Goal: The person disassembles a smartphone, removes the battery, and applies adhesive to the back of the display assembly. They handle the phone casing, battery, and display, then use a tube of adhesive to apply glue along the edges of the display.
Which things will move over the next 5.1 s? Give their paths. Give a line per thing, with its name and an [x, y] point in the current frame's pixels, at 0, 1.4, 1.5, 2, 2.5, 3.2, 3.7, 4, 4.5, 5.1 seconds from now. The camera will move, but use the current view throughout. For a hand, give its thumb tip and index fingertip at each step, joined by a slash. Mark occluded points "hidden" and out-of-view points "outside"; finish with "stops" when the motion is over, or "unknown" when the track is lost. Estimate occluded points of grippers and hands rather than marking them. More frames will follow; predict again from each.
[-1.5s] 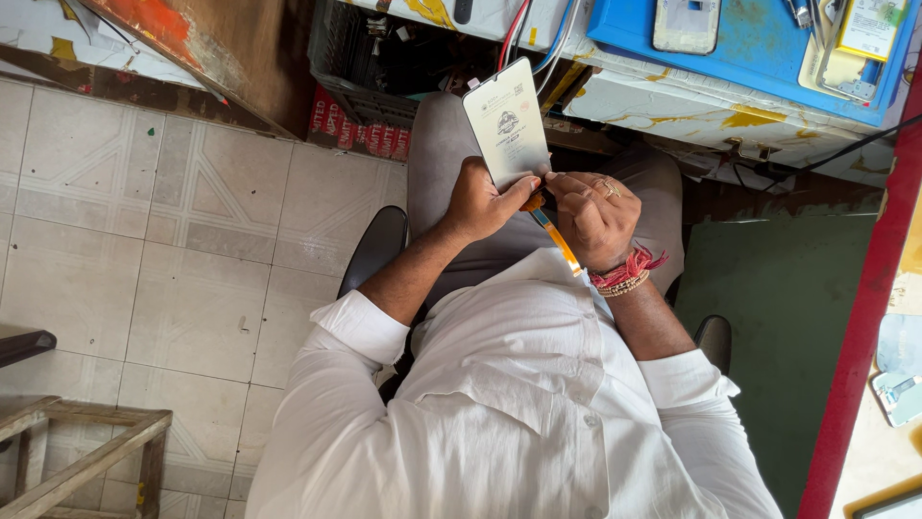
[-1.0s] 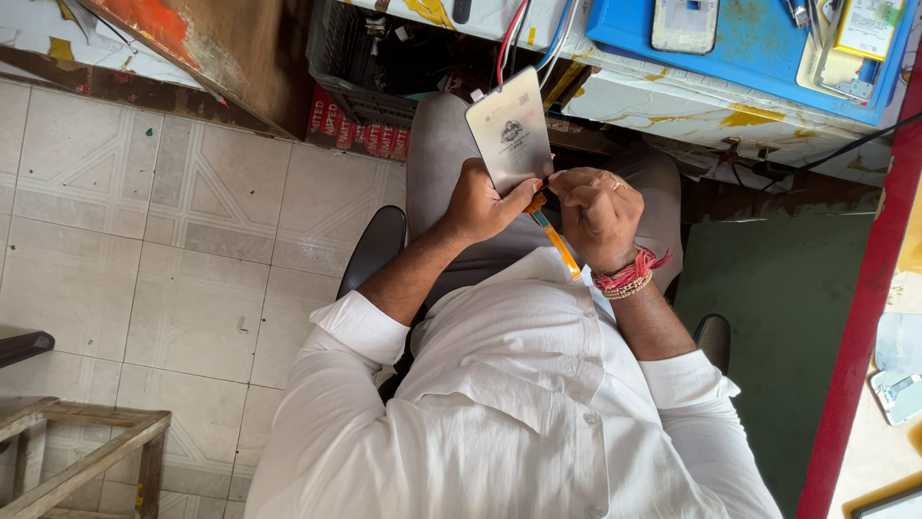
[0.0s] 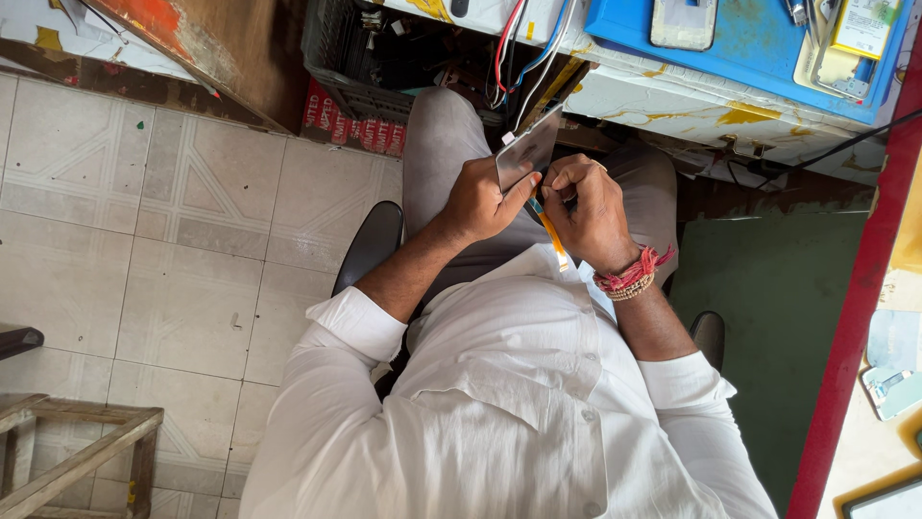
phone display panel with flex cable: [527, 150] [482, 120] [482, 120] [500, 135] [510, 127] [519, 137] [516, 148] [515, 141] [521, 137] [521, 133]
thin blue-handled tweezers: hidden hidden hidden hidden hidden hidden hidden hidden [563, 195] [567, 218]
left hand: [536, 177]/[530, 178] [509, 152]/[523, 142] [509, 151]/[522, 138] [522, 166]/[539, 148] [528, 166]/[550, 154] [548, 202]/[552, 190] [545, 192]/[556, 168] [540, 181]/[546, 175] [539, 183]/[534, 188] [536, 187]/[532, 192]
right hand: [547, 188]/[563, 179] [639, 202]/[652, 200] [643, 205]/[644, 205] [582, 198]/[589, 186] [571, 172]/[563, 167] [575, 174]/[574, 168] [571, 173]/[573, 165] [576, 198]/[589, 192] [548, 204]/[565, 206] [546, 201]/[564, 204]

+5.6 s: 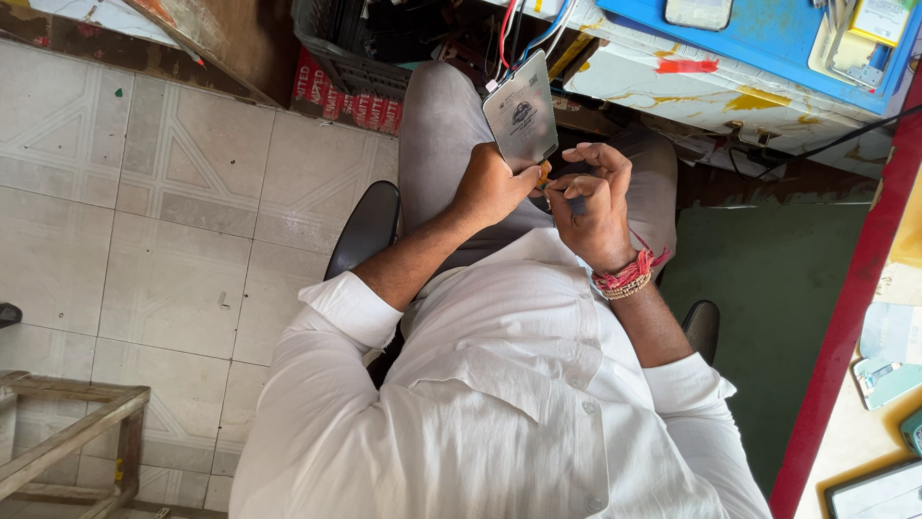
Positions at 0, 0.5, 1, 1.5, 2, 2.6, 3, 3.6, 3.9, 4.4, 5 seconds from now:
thin blue-handled tweezers: [573, 205] [572, 207] [571, 207] [570, 211] [590, 214] [614, 217] hidden hidden hidden [528, 220] [526, 219]
left hand: [542, 168]/[537, 177] [541, 170]/[537, 170] [542, 171]/[540, 179] [542, 170]/[539, 177] [532, 157]/[538, 154] [544, 171]/[559, 131] [529, 146]/[559, 130] [526, 152]/[560, 124] [520, 145]/[556, 124] [526, 147]/[560, 126] [528, 143]/[562, 127]
right hand: [550, 185]/[572, 180] [548, 185]/[572, 190] [550, 187]/[572, 189] [553, 190]/[568, 195] [625, 196]/[643, 189] [616, 196]/[609, 192] [588, 206]/[584, 183] [527, 209]/[533, 186] [527, 199]/[524, 182] [529, 196]/[529, 170] [530, 192]/[530, 164]

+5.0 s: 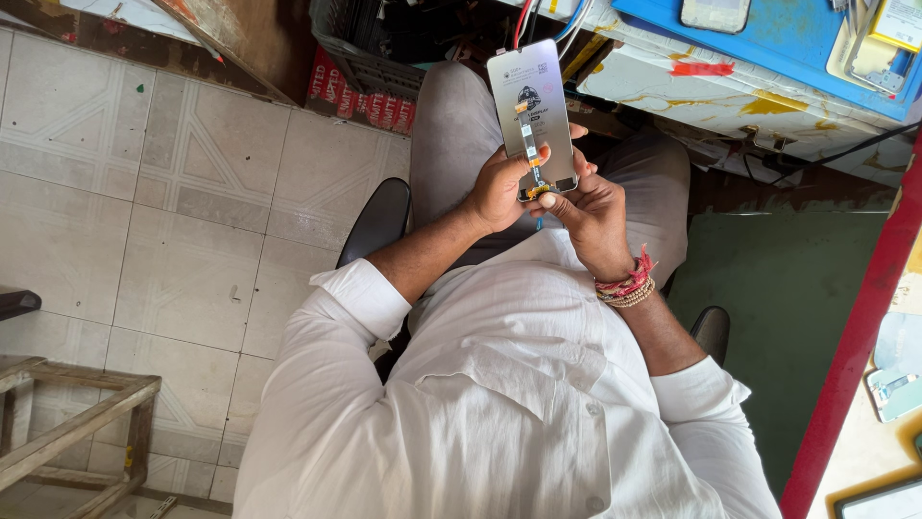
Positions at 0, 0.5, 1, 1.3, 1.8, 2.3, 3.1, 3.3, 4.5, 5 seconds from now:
left hand: [543, 146]/[577, 131] [541, 146]/[577, 135] [538, 144]/[577, 134] [539, 142]/[580, 136] [537, 137]/[583, 135] [516, 124]/[582, 136] [502, 123]/[584, 142] [504, 122]/[585, 143] [495, 130]/[573, 135] [497, 136]/[578, 144]

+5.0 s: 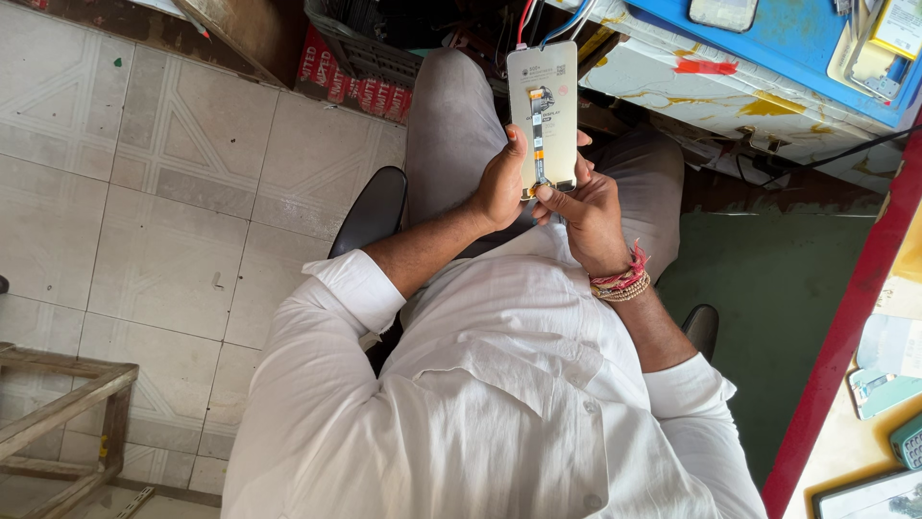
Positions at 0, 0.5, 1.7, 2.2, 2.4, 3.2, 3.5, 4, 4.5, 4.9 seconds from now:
phone display panel with flex cable: [543, 118] [543, 122] [459, 60] [467, 57] [477, 70] outside outside outside stops
left hand: [502, 128]/[582, 138] [501, 133]/[581, 140] [437, 68]/[472, 66] [451, 67]/[472, 66] [462, 73]/[476, 81] outside outside [605, 119]/[609, 51] [659, 223]/[700, 125] [621, 196]/[624, 203]
right hand: [543, 189]/[541, 175] [545, 200]/[542, 182] outside outside [600, 21]/outside [582, 175]/[588, 167] [579, 176]/[586, 169] [585, 170]/[607, 132] [733, 223]/[869, 82] outside

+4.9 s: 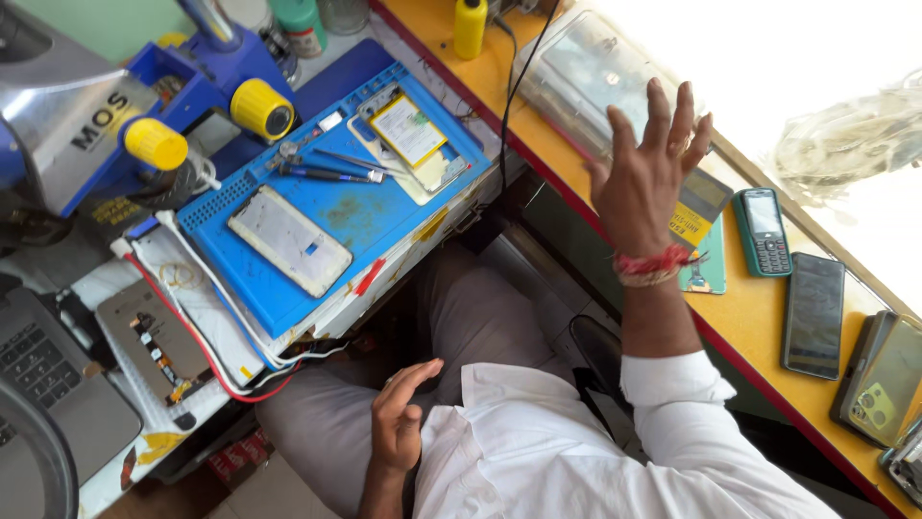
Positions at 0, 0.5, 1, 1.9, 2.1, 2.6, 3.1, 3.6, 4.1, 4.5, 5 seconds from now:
clear plastic toolbox lid: [602, 81] [621, 5] stops
left hand: [412, 407]/[433, 363] [416, 389]/[430, 355] [445, 374]/[453, 346] [466, 371]/[454, 344] [452, 383]/[436, 356] [456, 378]/[437, 351] [436, 374]/[428, 352] [417, 355]/[412, 327] [420, 347]/[406, 342] [423, 352]/[412, 351] [420, 356]/[410, 351]
right hand: [584, 158]/[605, 114] [685, 90]/[710, 80] [735, 74]/[784, 65] [636, 50]/[634, 30] [648, 34]/[633, 24] unknown

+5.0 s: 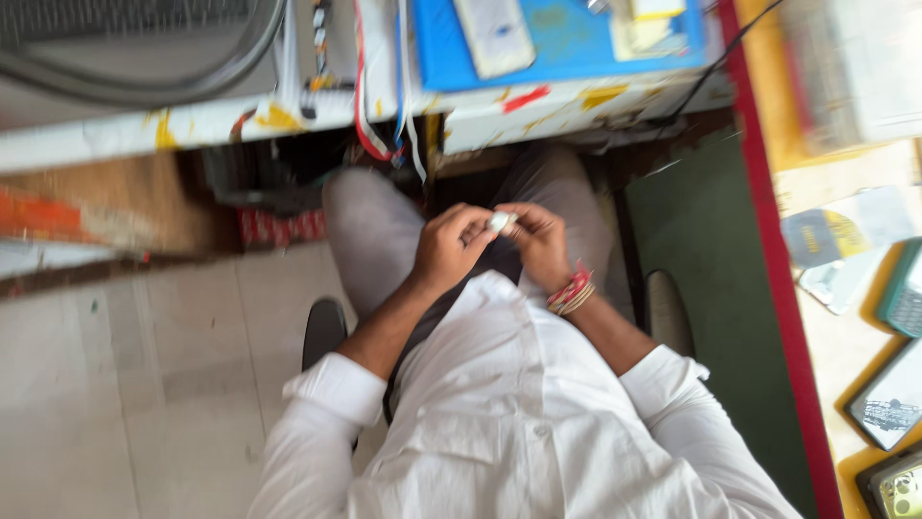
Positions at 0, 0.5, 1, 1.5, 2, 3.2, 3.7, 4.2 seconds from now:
left hand: [491, 232]/[487, 221] [486, 228]/[485, 225] [482, 233]/[482, 232] [477, 226]/[478, 225] [503, 248]/[490, 230] [496, 221]/[498, 224] [512, 227]/[513, 211] [496, 219]/[504, 211]
right hand: [499, 226]/[497, 213] [495, 230]/[493, 222] [502, 236]/[499, 228] [494, 239]/[489, 227] [506, 228]/[497, 225] [506, 224]/[503, 221] [519, 223]/[515, 226] [508, 230]/[522, 210]

